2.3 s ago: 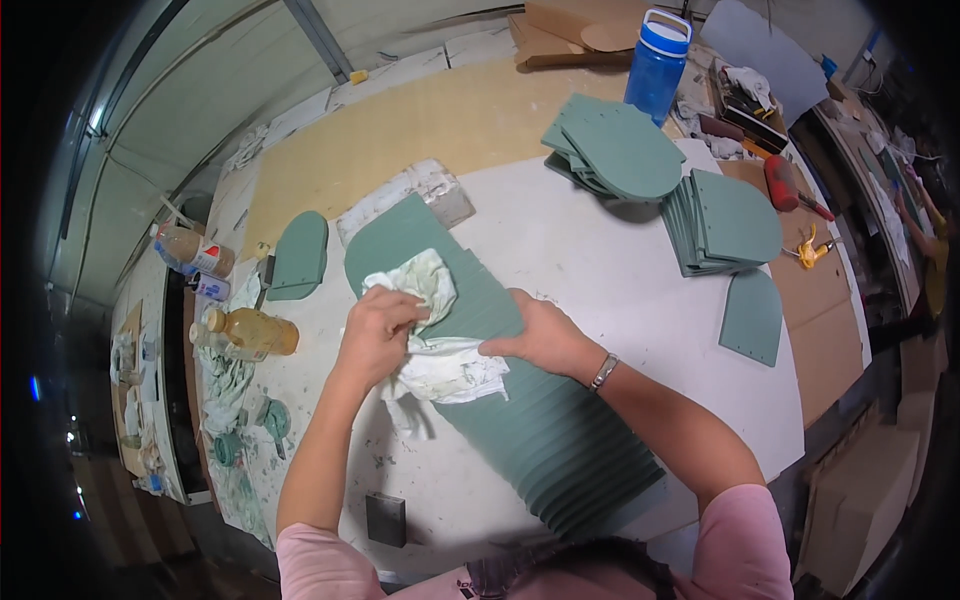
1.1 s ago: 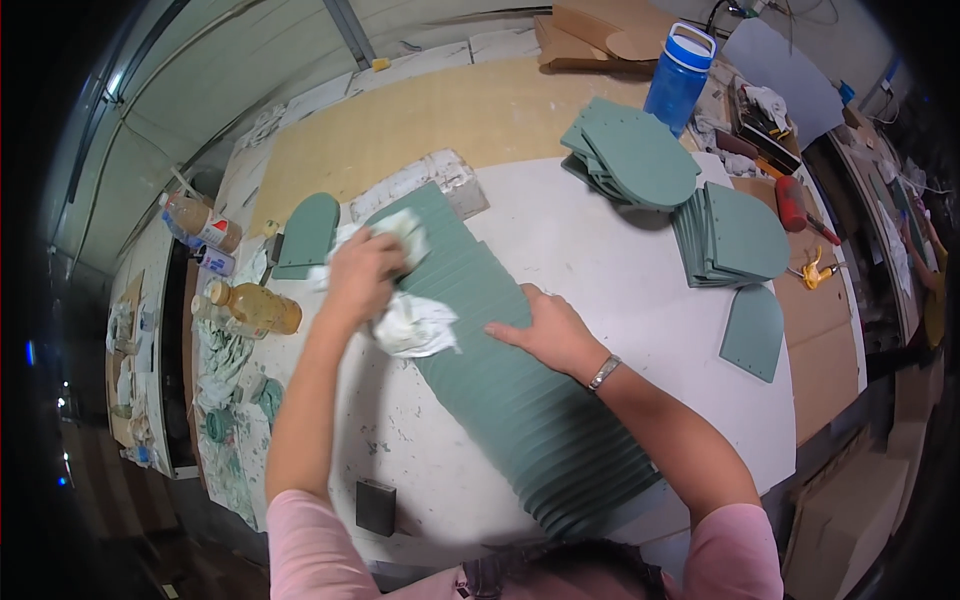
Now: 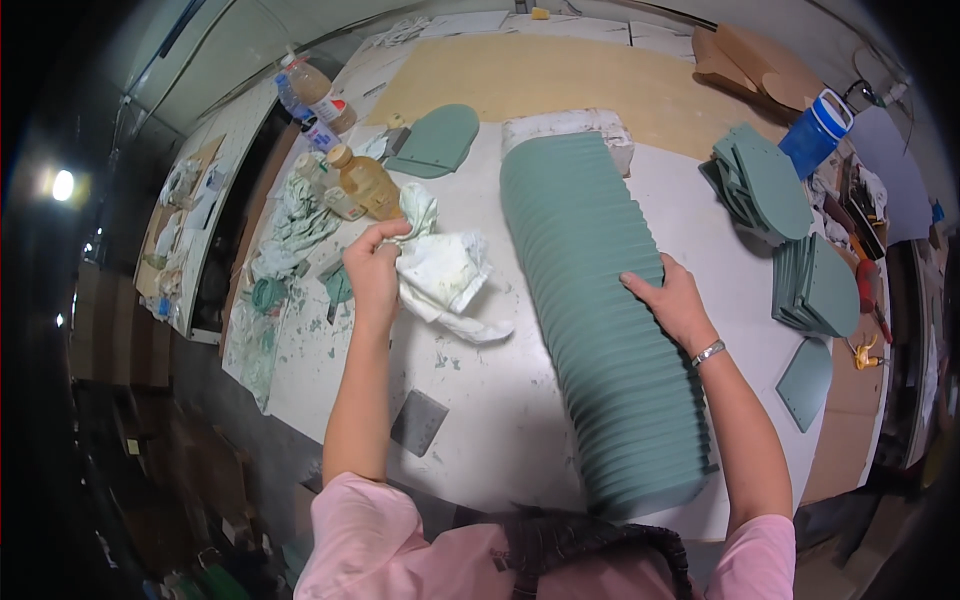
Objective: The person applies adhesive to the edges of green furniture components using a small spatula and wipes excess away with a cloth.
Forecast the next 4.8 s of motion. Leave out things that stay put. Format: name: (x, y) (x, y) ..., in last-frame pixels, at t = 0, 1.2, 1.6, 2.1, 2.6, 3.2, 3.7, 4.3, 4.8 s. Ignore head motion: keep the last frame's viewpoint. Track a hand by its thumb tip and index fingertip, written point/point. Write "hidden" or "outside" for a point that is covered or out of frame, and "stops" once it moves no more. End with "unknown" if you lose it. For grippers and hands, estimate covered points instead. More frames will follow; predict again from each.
stained white cloth: (442, 273) (522, 390) (472, 497) (495, 430) (455, 459) (560, 251) (606, 212) (564, 167) (567, 168)
left hand: (395, 251)/(407, 228) (528, 351)/(547, 338) (461, 468)/(476, 461) (489, 422)/(498, 402) (416, 450)/(422, 432) (548, 243)/(575, 233) (624, 208)/(646, 210) (564, 166)/(586, 144) (605, 187)/(620, 162)
right hand: (626, 277)/(643, 268) (624, 269)/(653, 270) (620, 262)/(654, 260) (618, 260)/(651, 261) (621, 262)/(653, 259) (626, 274)/(657, 268) (616, 274)/(646, 261) (579, 247)/(615, 224) (586, 256)/(612, 227)

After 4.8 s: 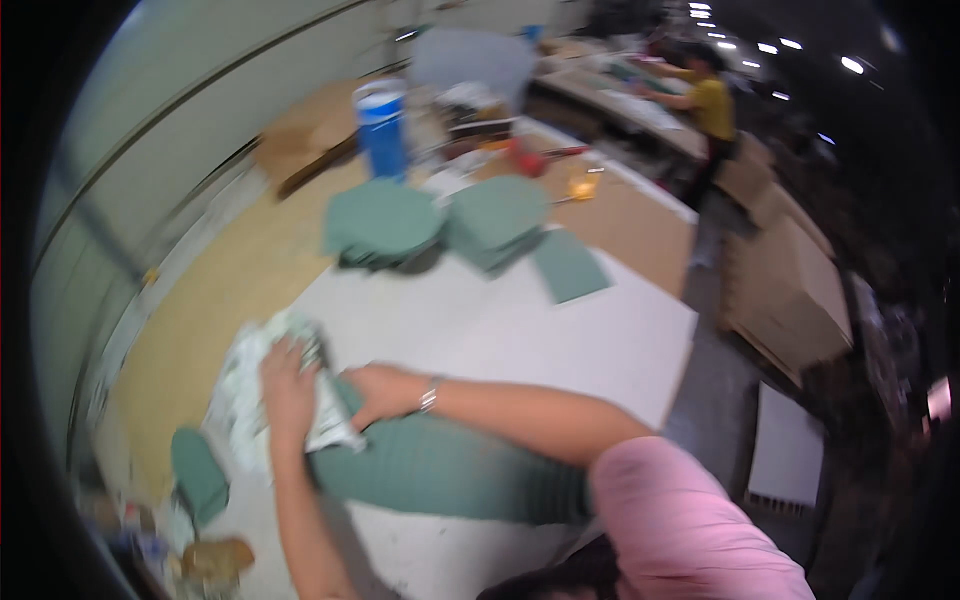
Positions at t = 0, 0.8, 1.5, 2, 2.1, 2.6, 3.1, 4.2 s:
stained white cloth: (278, 393) (256, 432) (259, 394) (259, 431) (254, 450) (250, 451) (282, 426) (312, 458)
left hand: (311, 372)/(298, 343) (258, 421)/(265, 398) (255, 396)/(264, 371) (242, 421)/(250, 401) (229, 429)/(235, 409) (244, 440)/(252, 418) (302, 416)/(311, 391) (334, 486)/(311, 467)
right hand: (356, 435)/(346, 391) (370, 429)/(369, 373) (360, 430)/(362, 384) (369, 424)/(374, 376) stops

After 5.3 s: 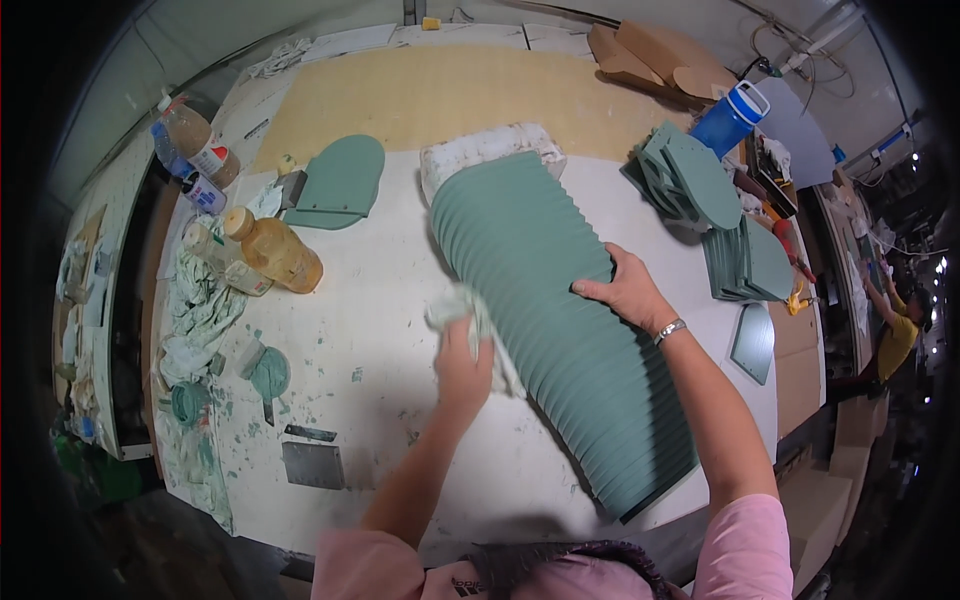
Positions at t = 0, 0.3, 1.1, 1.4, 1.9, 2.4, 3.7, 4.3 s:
stained white cloth: (474, 333) (480, 199) (482, 403) stops
small spatula with green-coated blade: (267, 400) (267, 400) (267, 400) (267, 400) (269, 400) (362, 293) (449, 257) (443, 252)
left hand: (484, 330)/(473, 306) (491, 206)/(486, 184) (381, 403)/(380, 396) (249, 403)/(249, 401) (281, 400)/(271, 397) (351, 313)/(357, 308) (430, 265)/(429, 275) (425, 261)/(423, 273)
right hand: (576, 288)/(599, 250) (574, 289)/(595, 255) (575, 279)/(594, 256) (591, 273)/(606, 254) (592, 273)/(613, 249) (581, 282)/(608, 266) stops

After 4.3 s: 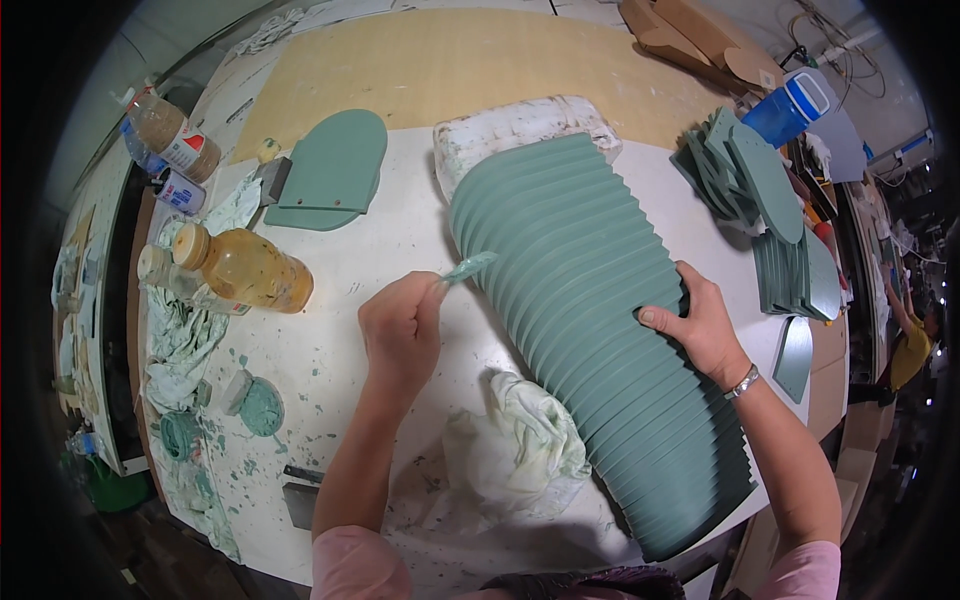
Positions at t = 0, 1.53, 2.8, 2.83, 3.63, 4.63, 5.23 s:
small spatula with green-coated blade: (461, 273) (442, 241) (418, 230) (418, 227) (456, 166) (497, 145) (484, 163)
left hand: (435, 281)/(433, 295) (419, 253)/(417, 264) (401, 244)/(402, 254) (397, 240)/(399, 252) (429, 174)/(421, 184) (473, 146)/(461, 158) (454, 166)/(441, 175)

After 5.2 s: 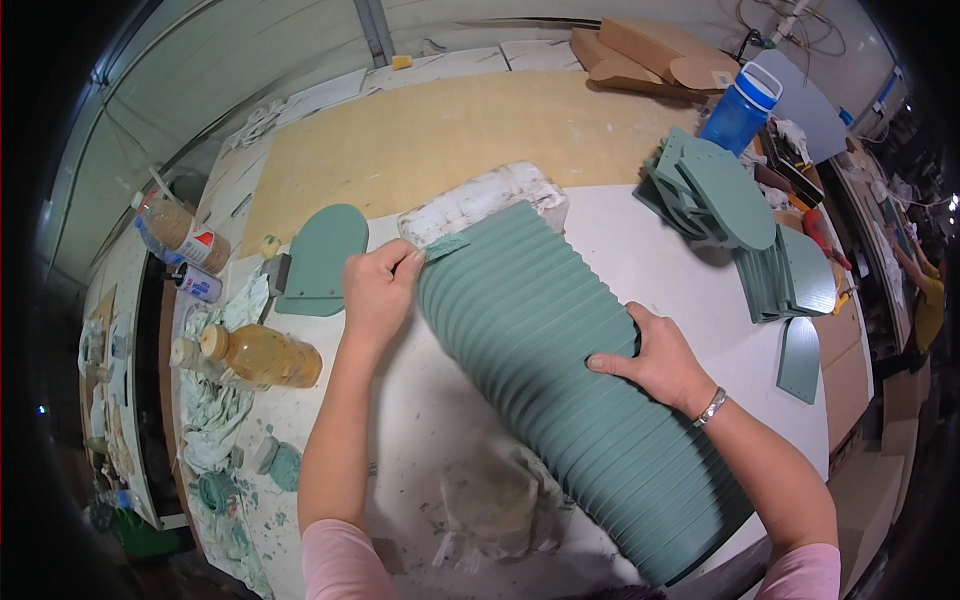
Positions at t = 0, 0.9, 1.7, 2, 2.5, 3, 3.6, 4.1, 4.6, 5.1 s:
small spatula with green-coated blade: (437, 250) (427, 253) (400, 293) (409, 324) (426, 284) (436, 338) (462, 352) (476, 395) (494, 478) (489, 441)
left hand: (417, 254)/(409, 263) (411, 257)/(406, 265) (385, 300)/(385, 304) (395, 328)/(394, 338) (411, 291)/(408, 297) (419, 342)/(417, 349) (443, 353)/(440, 360) (455, 396)/(456, 407) (496, 488)/(509, 489) (473, 438)/(471, 447)
right hand: (591, 364)/(626, 334) (589, 365)/(625, 333) (589, 363)/(623, 329) (590, 364)/(622, 326) (594, 364)/(624, 329) (590, 361)/(622, 327) (591, 358)/(623, 327) (592, 357)/(619, 325) (723, 443)/(741, 397) (724, 508)/(749, 472)

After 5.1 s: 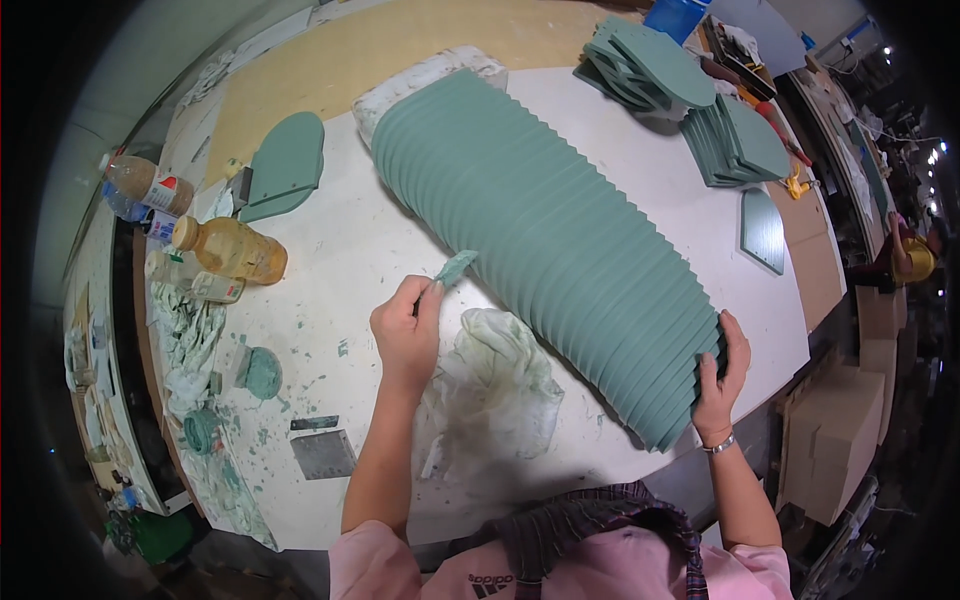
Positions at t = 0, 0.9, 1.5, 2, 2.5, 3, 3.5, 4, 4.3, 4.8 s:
stained white cloth: (492, 390) (492, 390) (492, 390) (492, 390) (492, 390) (613, 314) (657, 311) (533, 428) (499, 439) (499, 439)
small spatula with green-coated blade: (449, 273) (436, 253) (340, 362) (259, 395) (272, 411) (272, 411) (272, 411) (272, 411) (272, 411) (261, 396)
left hand: (435, 285)/(434, 297) (422, 271)/(422, 280) (333, 374)/(342, 383) (261, 409)/(261, 408) (410, 417)/(382, 383) (591, 362)/(639, 329) (642, 372)/(660, 341) (530, 440)/(524, 421) (394, 449)/(388, 440) (269, 404)/(261, 406)
right hand: (706, 356)/(725, 316) (709, 360)/(723, 318) (709, 354)/(724, 315) (715, 349)/(727, 313) (712, 347)/(724, 313) (682, 360)/(711, 313) (683, 401)/(691, 331) (682, 404)/(683, 328) (684, 404)/(679, 329) (704, 396)/(691, 342)

